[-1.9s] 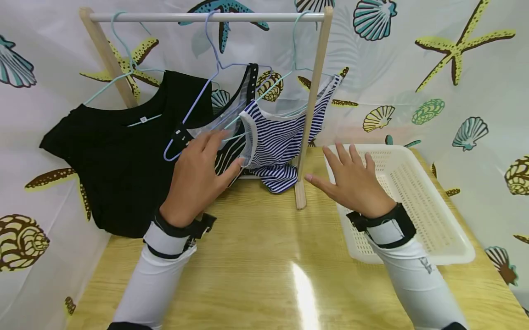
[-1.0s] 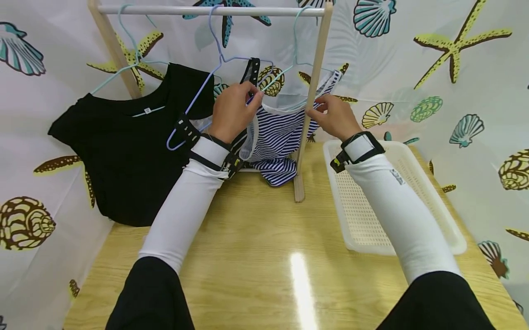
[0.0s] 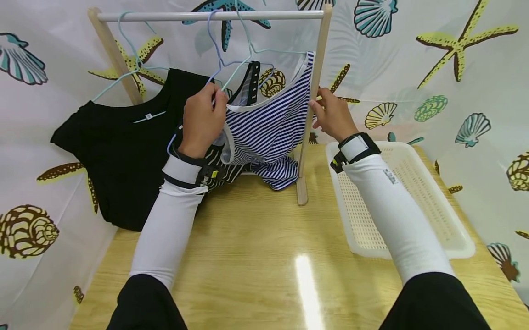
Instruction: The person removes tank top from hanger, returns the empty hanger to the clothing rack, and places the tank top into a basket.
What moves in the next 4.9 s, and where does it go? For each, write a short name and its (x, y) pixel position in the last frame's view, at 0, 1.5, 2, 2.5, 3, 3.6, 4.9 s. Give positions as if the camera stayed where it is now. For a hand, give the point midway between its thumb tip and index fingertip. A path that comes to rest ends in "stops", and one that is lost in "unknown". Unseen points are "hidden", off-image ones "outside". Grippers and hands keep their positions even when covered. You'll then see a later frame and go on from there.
blue and white striped tank top: (269, 133) (246, 191) (252, 201) (258, 203) (264, 199) stops
mint green wire hanger: (256, 82) (225, 133) (240, 150) (249, 158) (258, 156) (259, 157) (260, 160)
left hand: (226, 98) (154, 144) (179, 152) (193, 159) (186, 166) (188, 165) (183, 169)

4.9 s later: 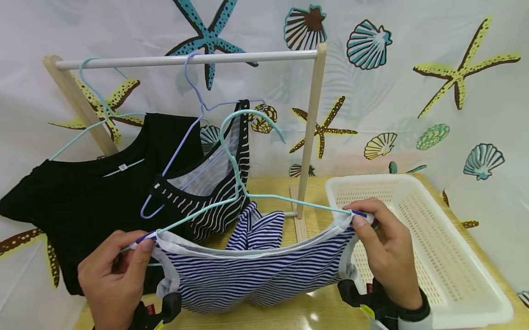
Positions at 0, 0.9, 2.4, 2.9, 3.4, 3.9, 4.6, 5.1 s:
blue and white striped tank top: (255, 273) (253, 272) (258, 257) (256, 256) (254, 257) (251, 257) (256, 266) (246, 267)
mint green wire hanger: (248, 227) (248, 225) (248, 219) (238, 217) (234, 215) (224, 196) (258, 201) (261, 198)
left hand: (156, 231) (161, 231) (155, 229) (146, 229) (140, 228) (139, 225) (173, 222) (176, 220)
right hand: (349, 210) (351, 210) (371, 201) (372, 202) (368, 204) (362, 206) (346, 215) (315, 224)

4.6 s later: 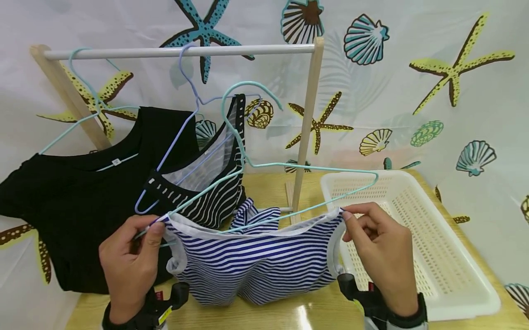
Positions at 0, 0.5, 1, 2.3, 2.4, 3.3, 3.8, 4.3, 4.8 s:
blue and white striped tank top: (252, 261) (242, 262) (230, 263) (238, 265) (238, 264) (238, 264) (240, 265) (240, 264) (242, 268)
mint green wire hanger: (254, 197) (257, 195) (261, 193) (276, 213) (277, 212) (274, 217) (274, 215) (279, 215) (290, 215)
left hand: (168, 218) (171, 216) (173, 216) (184, 221) (184, 221) (183, 222) (178, 217) (181, 221) (186, 223)
right hand: (341, 212) (310, 220) (299, 224) (349, 194) (347, 195) (345, 211) (350, 209) (357, 208) (368, 204)

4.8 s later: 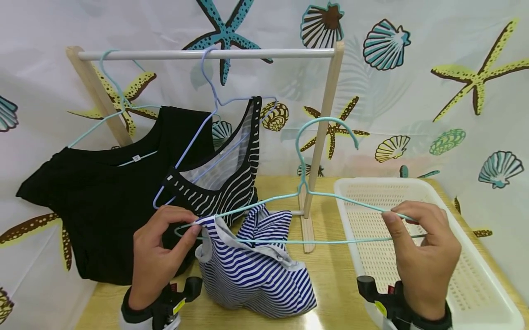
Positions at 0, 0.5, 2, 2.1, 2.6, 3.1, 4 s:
blue and white striped tank top: (255, 268) (256, 267) (256, 266) (256, 266) (262, 270) stops
mint green wire hanger: (304, 217) (318, 220) (361, 218) (368, 214) (368, 205) (366, 204) (360, 204)
left hand: (202, 220) (203, 219) (195, 215) (196, 215) (220, 222) (241, 226) (241, 222)
right hand: (385, 211) (399, 217) (443, 226) (450, 225) (449, 224) (448, 224) (441, 222)

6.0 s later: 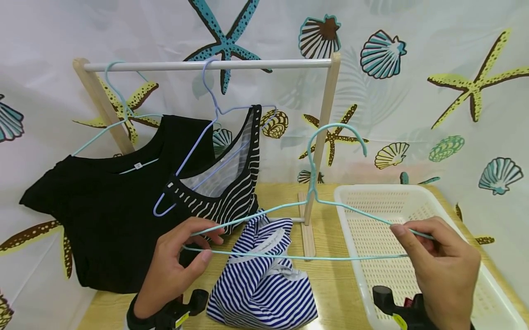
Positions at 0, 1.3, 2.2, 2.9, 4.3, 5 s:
mint green wire hanger: (311, 229) (312, 232) (304, 231) (252, 197) (245, 142) (261, 132)
left hand: (220, 234) (212, 241) (194, 234) (149, 234) (177, 183) (205, 163)
right hand: (394, 225) (392, 223) (376, 217) (368, 193) (318, 141) (318, 145)

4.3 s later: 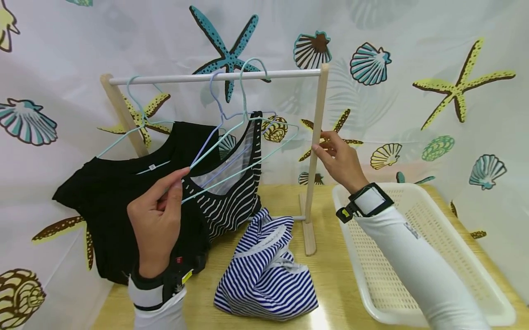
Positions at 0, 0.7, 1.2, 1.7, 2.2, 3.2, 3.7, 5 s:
mint green wire hanger: (247, 143) (261, 134) (274, 141) (280, 146) (277, 143) stops
left hand: (188, 177) (212, 160) (226, 161) (233, 169) (231, 172) (225, 180) (231, 187) (275, 220)
right hand: (313, 142) (313, 146) (313, 147) (312, 147) (312, 148) (313, 148) (313, 149) (330, 181)

